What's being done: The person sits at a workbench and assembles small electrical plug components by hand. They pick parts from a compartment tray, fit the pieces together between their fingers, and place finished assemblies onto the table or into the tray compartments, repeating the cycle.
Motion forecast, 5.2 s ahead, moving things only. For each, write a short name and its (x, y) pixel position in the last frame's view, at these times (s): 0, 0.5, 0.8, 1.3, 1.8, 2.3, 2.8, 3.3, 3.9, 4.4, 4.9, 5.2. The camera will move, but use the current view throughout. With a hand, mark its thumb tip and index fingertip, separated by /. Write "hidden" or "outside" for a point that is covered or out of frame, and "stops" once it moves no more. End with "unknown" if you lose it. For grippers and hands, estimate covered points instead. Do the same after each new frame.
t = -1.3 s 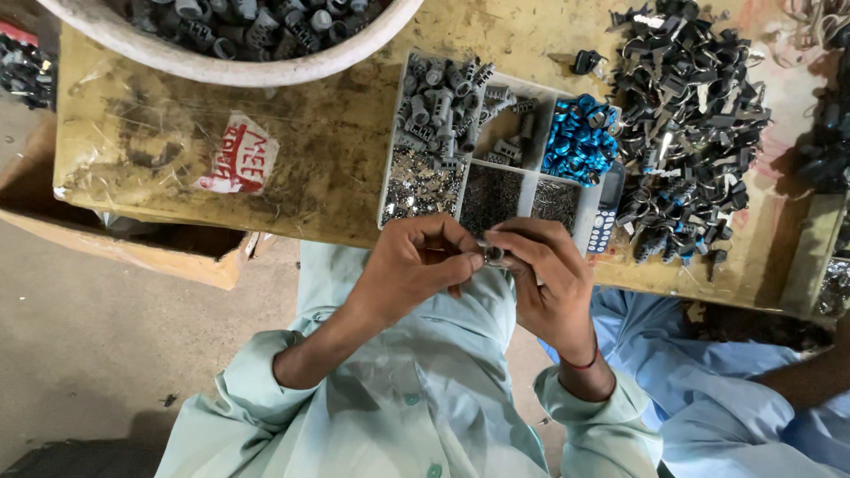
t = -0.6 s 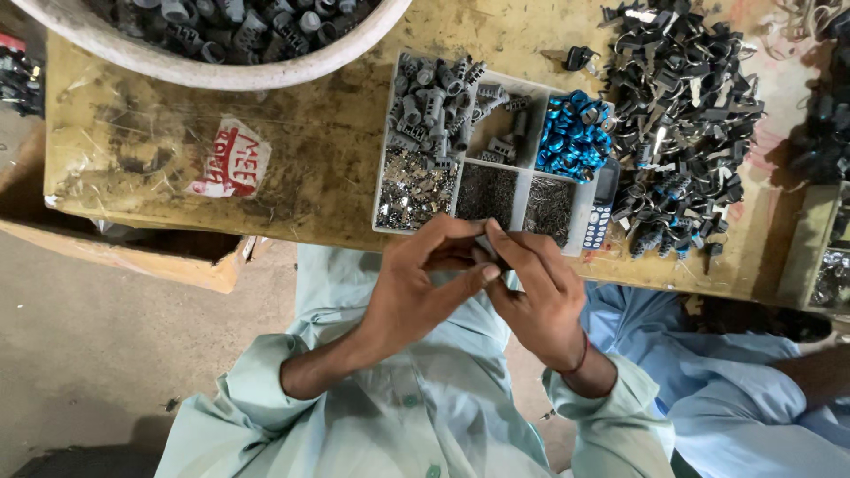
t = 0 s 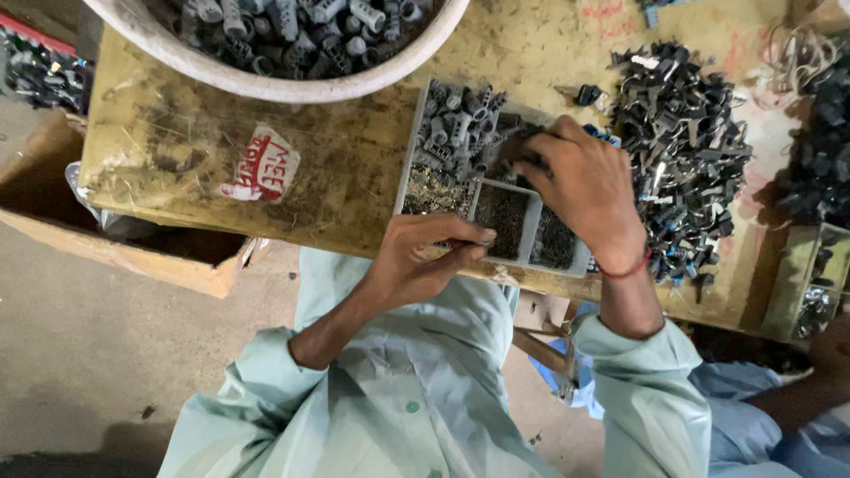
grey slotted cylinder: hidden hidden hidden hidden hidden (489, 270) (487, 282) (470, 301) (473, 296) (493, 304) (509, 314) (506, 325)
shiny blue cap: hidden hidden hidden hidden hidden (507, 270) (501, 280) (487, 304) (491, 300) (517, 310) (529, 316) (528, 329)
black-headed keys on a ring: hidden hidden hidden hidden hidden hidden hidden hidden (632, 253) (651, 310) (582, 320) (615, 286)
left hand: (478, 247)/(486, 234) (477, 253)/(486, 241) (476, 255)/(473, 248) (487, 270)/(488, 259) (481, 252)/(480, 246) (475, 275)/(503, 267) (467, 309)/(492, 296) (491, 313)/(506, 286) (497, 310)/(507, 289) (522, 324)/(541, 298) (527, 324)/(545, 299) (529, 340)/(545, 317)
right hand: (521, 172)/(527, 156) (520, 169)/(533, 157) (508, 163)/(514, 137) (642, 192)/(645, 180) (585, 186)/(592, 180) (516, 284)/(517, 260) (515, 291)/(509, 270) (515, 315)/(509, 279) (623, 259)/(635, 243) (696, 322)/(723, 311) (583, 318)/(601, 292) (554, 335)/(572, 291)

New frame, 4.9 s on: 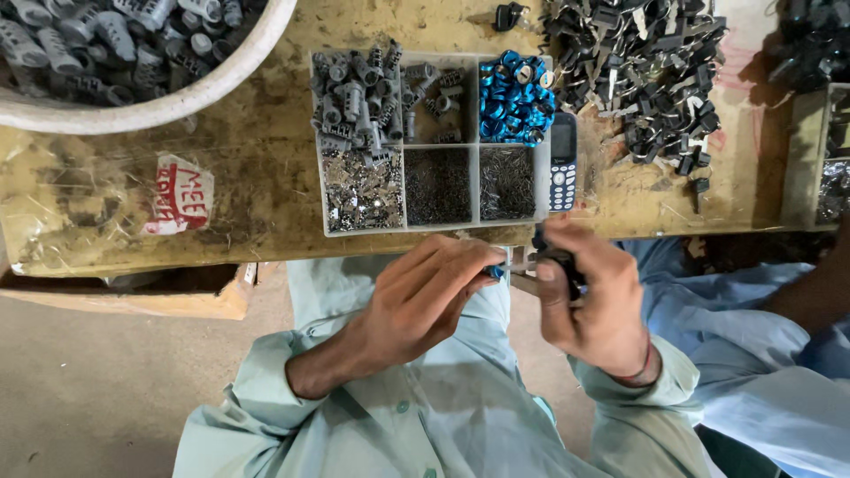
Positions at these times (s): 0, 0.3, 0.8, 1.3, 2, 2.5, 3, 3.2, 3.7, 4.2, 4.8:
grey slotted cylinder: (483, 274) (488, 284) (546, 218) (612, 141) stops
shiny blue cap: (495, 272) (504, 284) (552, 212) (601, 139) stops
black-headed keys on a ring: (555, 262) (586, 216) (636, 143) (633, 150) stops
left hand: (485, 283)/(488, 254) (499, 297)/(506, 270) (421, 245)/(434, 233) (371, 214)/(361, 214) (415, 226)/(417, 214) (440, 228)/(447, 213) (439, 237)/(448, 221) (441, 238)/(449, 222) (446, 257)/(449, 251) (432, 229)/(435, 218) (447, 233)/(456, 224)
right hand: (550, 261)/(558, 229) (524, 286)/(517, 237) (676, 102)/(679, 61) (446, 208)/(438, 187) (460, 203)/(461, 204) (462, 232)/(460, 233) (467, 236)/(463, 234) (471, 239)/(467, 233) (465, 250)/(478, 213) (513, 190)/(521, 179) (469, 240)/(477, 228)

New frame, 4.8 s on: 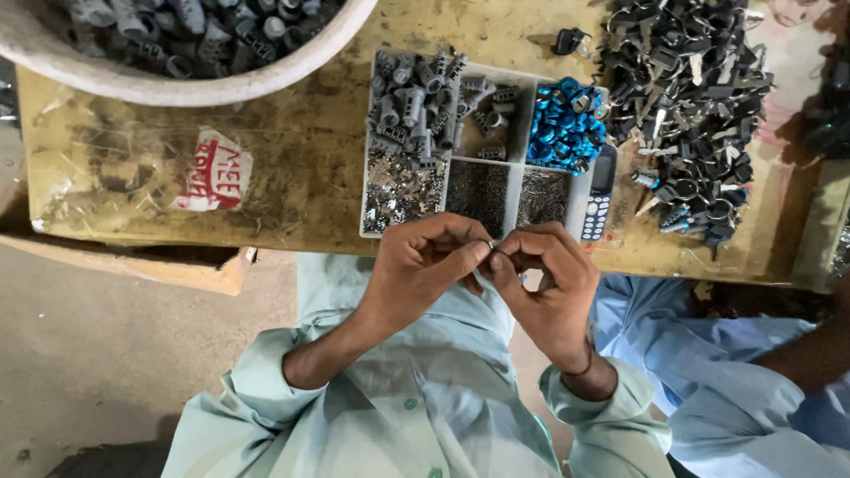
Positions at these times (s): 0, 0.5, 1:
right hand: (496, 258)/(507, 247) (496, 260)/(511, 249) (510, 130)/(519, 104)

